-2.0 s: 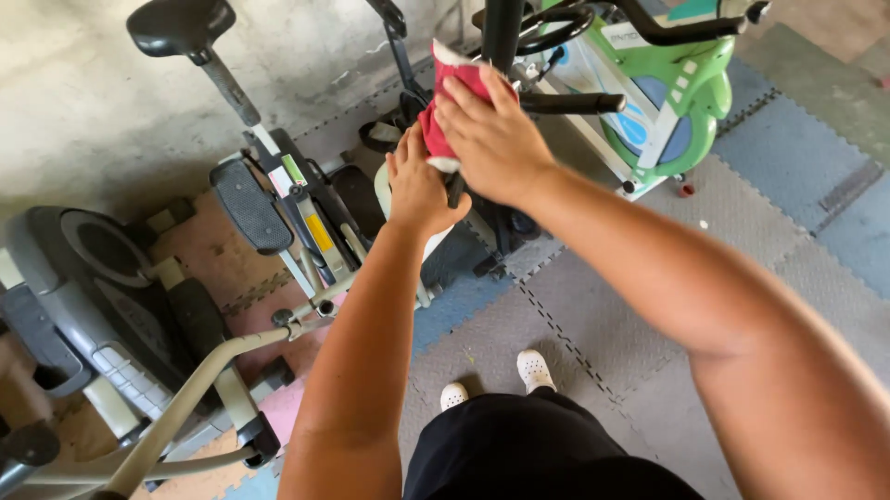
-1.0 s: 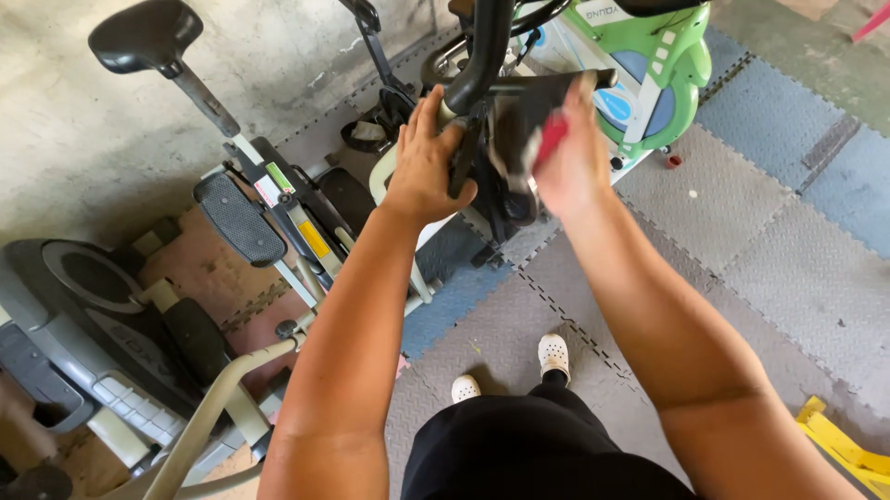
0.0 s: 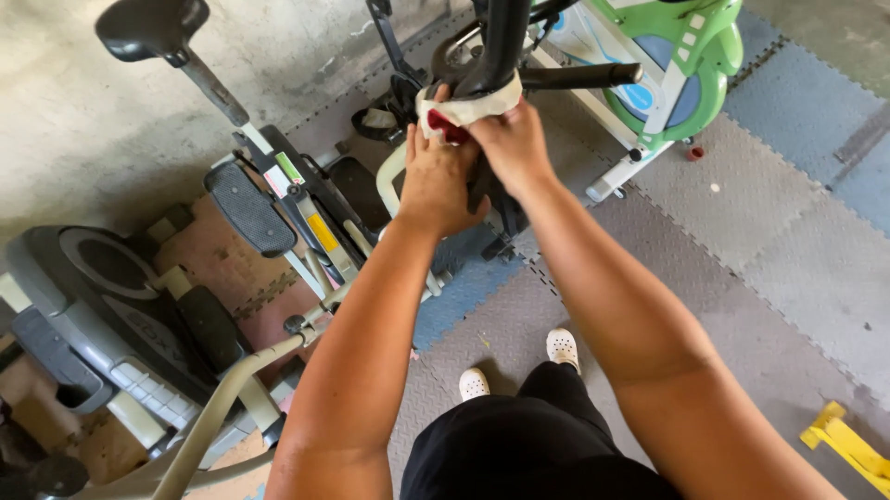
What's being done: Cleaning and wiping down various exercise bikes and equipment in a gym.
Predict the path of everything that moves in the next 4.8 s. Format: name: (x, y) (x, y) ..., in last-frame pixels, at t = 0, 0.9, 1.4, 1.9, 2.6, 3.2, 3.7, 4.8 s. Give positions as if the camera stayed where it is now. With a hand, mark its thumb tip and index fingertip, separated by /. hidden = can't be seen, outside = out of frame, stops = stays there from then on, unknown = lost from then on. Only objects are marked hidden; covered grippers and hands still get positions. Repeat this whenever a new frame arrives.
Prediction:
red cloth with white edging: (462, 108) (481, 74) (496, 70) (439, 39) outside outside (489, 77) outside
white spray bottle with black trigger: (470, 197) (492, 188) (496, 177) (498, 172) (497, 207) (494, 216) (532, 188) (527, 139)
left hand: (483, 206)/(479, 135) (502, 189)/(484, 131) (502, 175)/(472, 115) (505, 168)/(473, 129) (507, 169)/(477, 132) (499, 177)/(467, 145) (515, 145)/(487, 106) (508, 96)/(469, 53)
right hand: (460, 116)/(461, 97) (494, 73)/(488, 31) (490, 67)/(487, 33) outside outside outside (476, 74)/(446, 68) outside

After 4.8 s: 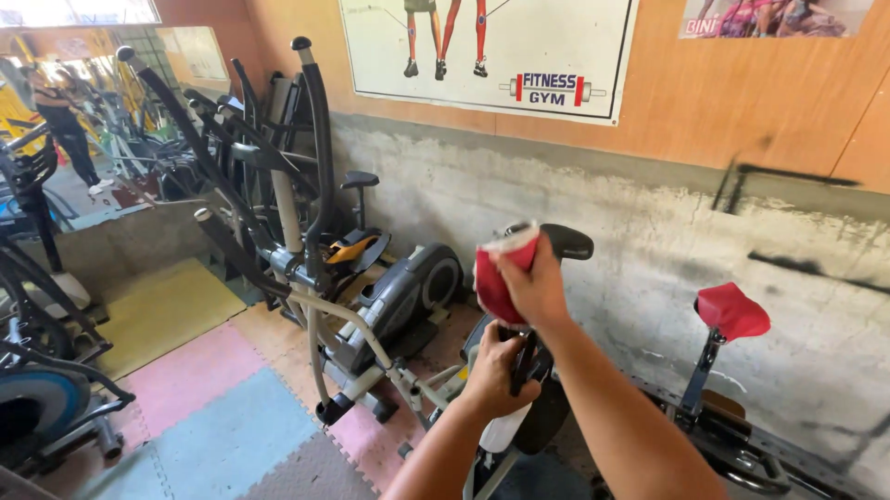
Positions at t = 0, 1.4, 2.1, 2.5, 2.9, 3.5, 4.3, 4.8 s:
red cloth with white edging: (503, 274) (511, 251) (513, 264) (523, 258) (520, 269) (513, 345) (511, 245) (530, 229)
white spray bottle with black trigger: (506, 414) (505, 428) (512, 436) (509, 434) (511, 437) (474, 444) (519, 403) (513, 402)
left hand: (531, 386)/(533, 339) (534, 397)/(533, 353) (539, 404)/(536, 358) (537, 404)/(536, 359) (540, 407)/(537, 359) (502, 416)/(506, 368) (542, 365)/(539, 328) (538, 369)/(533, 330)
right hand: (499, 259)/(520, 234) (486, 222)/(493, 225) (502, 228)/(521, 225) (530, 222)/(514, 239) (514, 243)/(503, 247) (498, 340)/(501, 328) (505, 244)/(512, 208) (520, 193)/(504, 199)

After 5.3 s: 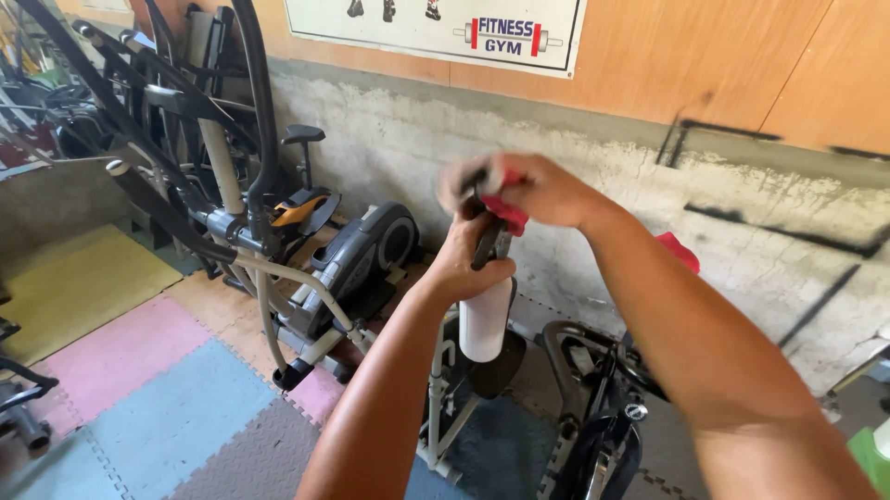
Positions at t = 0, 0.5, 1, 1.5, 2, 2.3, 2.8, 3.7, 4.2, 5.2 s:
red cloth with white edging: (487, 192) (453, 186) (465, 252) (461, 261) (470, 341) (471, 313) (461, 309) (452, 304) (455, 301) (475, 391)
white spray bottle with black trigger: (484, 306) (454, 299) (389, 361) (377, 301) (388, 337) (382, 319) (359, 272) (369, 314) (371, 318) (370, 321)
left hand: (508, 270)/(504, 219) (485, 267)/(488, 224) (421, 338)/(431, 299) (403, 285)/(419, 248) (415, 322)/(436, 281) (409, 309)/(430, 278) (385, 273)/(424, 243) (396, 305)/(418, 291) (399, 316)/(421, 294) (398, 323)/(436, 281)
right hand: (495, 176)/(493, 186) (460, 197)/(440, 179) (451, 246)/(461, 227) (451, 252)/(473, 236) (469, 324)/(470, 325) (470, 312)/(473, 303) (455, 301)/(463, 293) (432, 305)/(445, 279) (435, 304)/(454, 286) (487, 387)/(502, 384)

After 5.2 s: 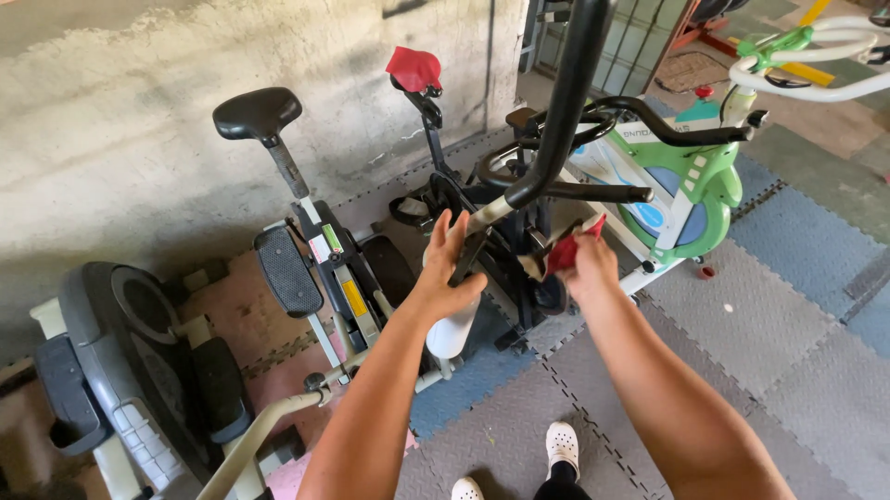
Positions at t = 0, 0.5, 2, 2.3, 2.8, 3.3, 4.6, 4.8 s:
red cloth with white edging: (563, 249) (522, 207) (538, 200) (535, 227) (583, 156) (551, 163) (430, 292) (430, 300)
white spray bottle with black trigger: (453, 314) (476, 298) (476, 301) (471, 301) (495, 294) (522, 288) (455, 356) (451, 366)
left hand: (481, 280)/(464, 212) (502, 258)/(494, 205) (500, 260)/(496, 212) (496, 256)/(494, 214) (519, 260)/(525, 215) (538, 250)/(544, 205) (446, 330)/(426, 306) (443, 339)/(425, 317)
right hand: (576, 231)/(570, 223) (511, 206)/(509, 196) (525, 190)/(538, 176) (543, 220)/(537, 217) (596, 124)/(589, 116) (538, 146)/(540, 133) (405, 290)/(413, 285) (406, 303)/(411, 300)

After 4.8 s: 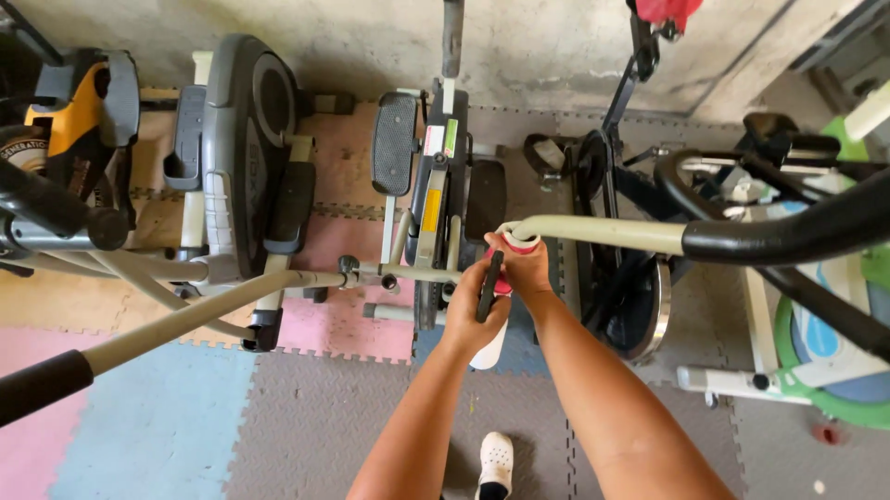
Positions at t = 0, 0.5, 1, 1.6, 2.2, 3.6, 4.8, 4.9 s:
red cloth with white edging: (513, 250) (498, 265) (500, 275) (643, 236) (582, 237) (430, 272) (29, 303) (190, 274)
white spray bottle with black trigger: (488, 326) (482, 334) (468, 364) (555, 338) (542, 325) (359, 460) (89, 497) (80, 498)
left hand: (498, 296)/(496, 263) (491, 310)/(484, 274) (481, 337)/(484, 306) (575, 309)/(576, 266) (554, 296)/(545, 253) (339, 418)/(297, 396) (63, 452)/(5, 363) (50, 451)/outside
right hand: (489, 238)/(495, 238) (476, 256)/(491, 248) (489, 258)/(506, 253) (670, 208)/(679, 204) (568, 219)/(578, 213) (451, 238)/(433, 249) outside/(50, 279) (174, 275)/(174, 284)

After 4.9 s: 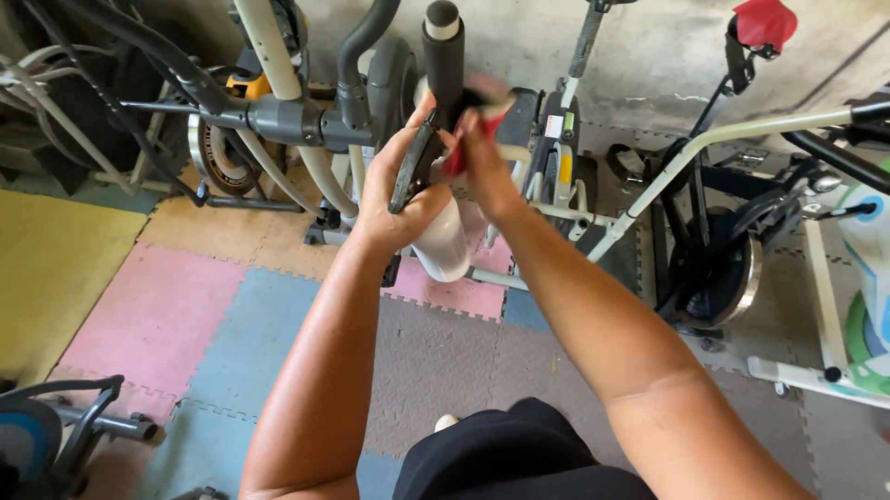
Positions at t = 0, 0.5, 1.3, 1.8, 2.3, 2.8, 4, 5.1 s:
red cloth with white edging: (476, 122) (456, 122) (484, 180) (478, 100) (434, 92) (426, 63) (456, 64) (547, 153)
white spray bottle with black trigger: (435, 222) (438, 212) (407, 199) (383, 183) (388, 197) (376, 193) (368, 170) (422, 172)
left hand: (432, 184)/(435, 109) (428, 179)/(426, 101) (399, 181)/(428, 126) (385, 163)/(422, 125) (405, 179)/(431, 142) (386, 163)/(422, 137) (386, 151)/(420, 126) (449, 166)/(488, 153)
right hand: (478, 114)/(450, 135) (464, 107)/(449, 121) (473, 185)/(489, 140) (450, 88)/(500, 64) (408, 84)/(495, 75) outside/(446, 67) outside/(478, 49) (562, 129)/(580, 139)

